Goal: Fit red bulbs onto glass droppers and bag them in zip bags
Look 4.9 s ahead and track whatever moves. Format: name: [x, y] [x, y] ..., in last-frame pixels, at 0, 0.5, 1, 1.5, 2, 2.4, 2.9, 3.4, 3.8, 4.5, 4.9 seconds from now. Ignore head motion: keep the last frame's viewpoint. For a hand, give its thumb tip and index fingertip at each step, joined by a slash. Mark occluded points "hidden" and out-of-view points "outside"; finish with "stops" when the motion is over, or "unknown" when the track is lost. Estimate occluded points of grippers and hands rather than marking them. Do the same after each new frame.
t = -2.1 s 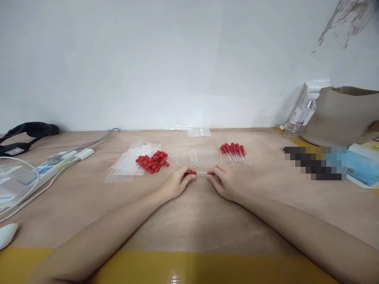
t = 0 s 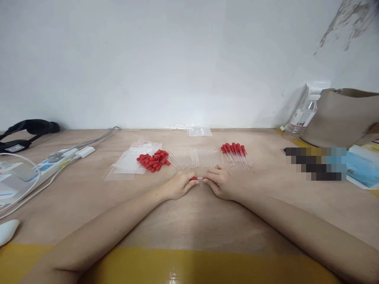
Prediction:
red rubber bulb: [194, 179] [193, 179] [238, 145] hidden hidden hidden hidden hidden hidden hidden hidden
glass dropper tube: hidden hidden hidden hidden hidden [216, 158] [207, 166] [206, 170] [203, 171] [203, 178] [202, 177]
left hand: [199, 181]/[196, 185] [200, 181]/[197, 184] [199, 193]/[207, 177] [199, 193]/[207, 176] [200, 193]/[206, 177] [171, 158]/[170, 156] [171, 160]/[175, 156] [199, 179]/[202, 176] [197, 173]/[201, 172] [198, 180]/[202, 168] [198, 179]/[201, 165]
right hand: [206, 179]/[204, 182] [203, 179]/[203, 183] [236, 148]/[238, 155] [227, 150]/[230, 153] [222, 155]/[225, 161] [216, 156]/[218, 157] [215, 168]/[211, 169] [212, 172]/[208, 169] [209, 173]/[206, 172] [210, 177]/[204, 177] [208, 178]/[206, 179]

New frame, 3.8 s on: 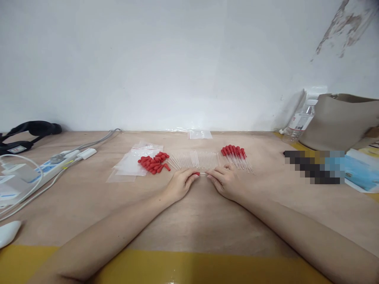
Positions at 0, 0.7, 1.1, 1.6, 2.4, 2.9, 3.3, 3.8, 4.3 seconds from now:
red rubber bulb: [196, 174] [194, 180] [193, 180] [193, 182] [192, 178] [197, 173] [243, 151] [242, 150] hidden
glass dropper tube: [204, 174] [203, 180] [203, 180] [202, 182] [205, 178] [208, 173] hidden hidden hidden
left hand: [198, 175]/[201, 174] [199, 183]/[203, 170] [199, 182]/[201, 167] [199, 184]/[203, 168] [196, 183]/[197, 165] [197, 184]/[198, 169] [197, 187]/[200, 174] [197, 187]/[200, 174] [193, 180]/[194, 171]
right hand: [210, 176]/[206, 174] [211, 180]/[205, 180] [208, 180]/[206, 181] [206, 182]/[206, 186] [213, 179]/[210, 180] [215, 174]/[214, 174] [243, 153]/[243, 154] [237, 157]/[238, 156] [219, 156]/[224, 161]

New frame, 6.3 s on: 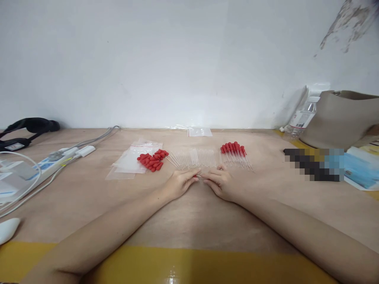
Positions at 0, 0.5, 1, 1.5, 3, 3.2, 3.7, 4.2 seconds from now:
red rubber bulb: [196, 177] [197, 181] [196, 176] [197, 179] [217, 149] stops
left hand: [198, 180]/[203, 170] [199, 183]/[205, 172] [196, 178]/[198, 174] [198, 182]/[199, 179] [193, 181]/[198, 174] [193, 181]/[199, 174] [194, 181]/[198, 174] [182, 162]/[179, 164]
right hand: [207, 180]/[199, 178] [207, 179]/[199, 180] [210, 178]/[207, 177] [210, 180]/[203, 178] [220, 154]/[220, 155] [218, 155]/[220, 158] [221, 157]/[223, 162] [216, 155]/[221, 157]

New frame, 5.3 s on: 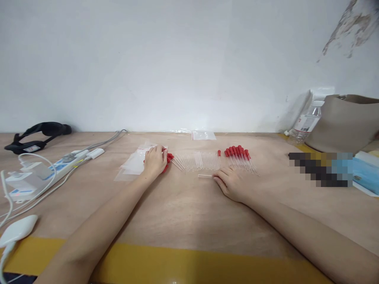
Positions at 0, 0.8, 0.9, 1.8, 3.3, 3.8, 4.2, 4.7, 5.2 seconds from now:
red rubber bulb: [163, 149] [197, 174] [196, 172] [199, 180] [199, 184] [199, 180] [219, 149] [221, 152] hidden
glass dropper tube: [206, 176] [207, 171] [208, 171] [206, 179] [206, 183] [208, 181] [224, 157] hidden hidden
left hand: [166, 151]/[165, 151] [200, 176]/[195, 175] [198, 175]/[197, 171] [202, 181]/[204, 181] [204, 186]/[208, 174] [202, 184]/[202, 180] [198, 179]/[198, 169] [198, 179]/[198, 178] [198, 179]/[197, 179]
right hand: [216, 178]/[214, 179] [219, 174]/[213, 173] [219, 174]/[214, 174] [213, 180]/[208, 179] [207, 183]/[204, 188] [213, 182]/[211, 181] [228, 161]/[227, 160] [224, 156]/[224, 159] [221, 161]/[223, 162]

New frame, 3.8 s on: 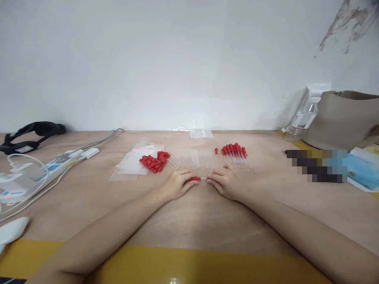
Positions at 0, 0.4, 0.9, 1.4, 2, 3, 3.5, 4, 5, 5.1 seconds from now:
red rubber bulb: [195, 179] [215, 147] [218, 150] hidden hidden hidden hidden hidden hidden hidden
glass dropper tube: [204, 179] [220, 155] hidden hidden hidden hidden hidden hidden hidden hidden
red rubber bulb: hidden hidden hidden hidden hidden [184, 153] [195, 178] [194, 173] [195, 179] [195, 180]
glass dropper tube: hidden hidden hidden hidden [214, 161] [217, 165] [206, 171] [203, 175] [204, 180] [205, 181]
left hand: [199, 182]/[199, 179] [194, 177]/[194, 168] [194, 178]/[194, 177] [194, 178]/[194, 177] [171, 158]/[166, 156] [176, 161]/[184, 152] [197, 177]/[198, 176] [197, 176]/[198, 175] [199, 181]/[200, 180] [199, 182]/[200, 181]
right hand: [209, 180]/[207, 180] [224, 159]/[223, 158] [221, 154]/[221, 157] [218, 159]/[220, 160] [219, 167]/[223, 168] [218, 168]/[219, 168] [213, 174]/[210, 173] [210, 179]/[206, 176] [210, 180]/[211, 185] [210, 181]/[213, 187]

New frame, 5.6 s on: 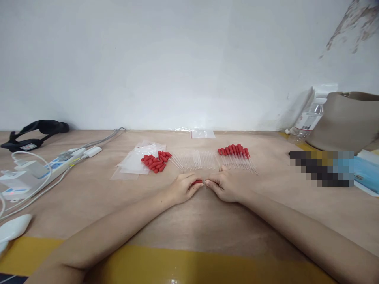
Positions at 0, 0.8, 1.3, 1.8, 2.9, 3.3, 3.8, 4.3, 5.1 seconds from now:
red rubber bulb: [198, 181] [225, 147] hidden hidden hidden hidden hidden hidden hidden
glass dropper tube: hidden hidden hidden hidden [212, 166] [209, 170] [205, 175] stops
left hand: [202, 185]/[203, 184] [200, 195]/[206, 178] stops
right hand: [207, 182]/[211, 190] [229, 153]/[227, 154] [222, 158]/[224, 159] [219, 160]/[221, 161] [220, 169]/[216, 169] [216, 173]/[210, 170] [212, 177]/[207, 176] [210, 180]/[206, 181] [211, 179]/[205, 178]

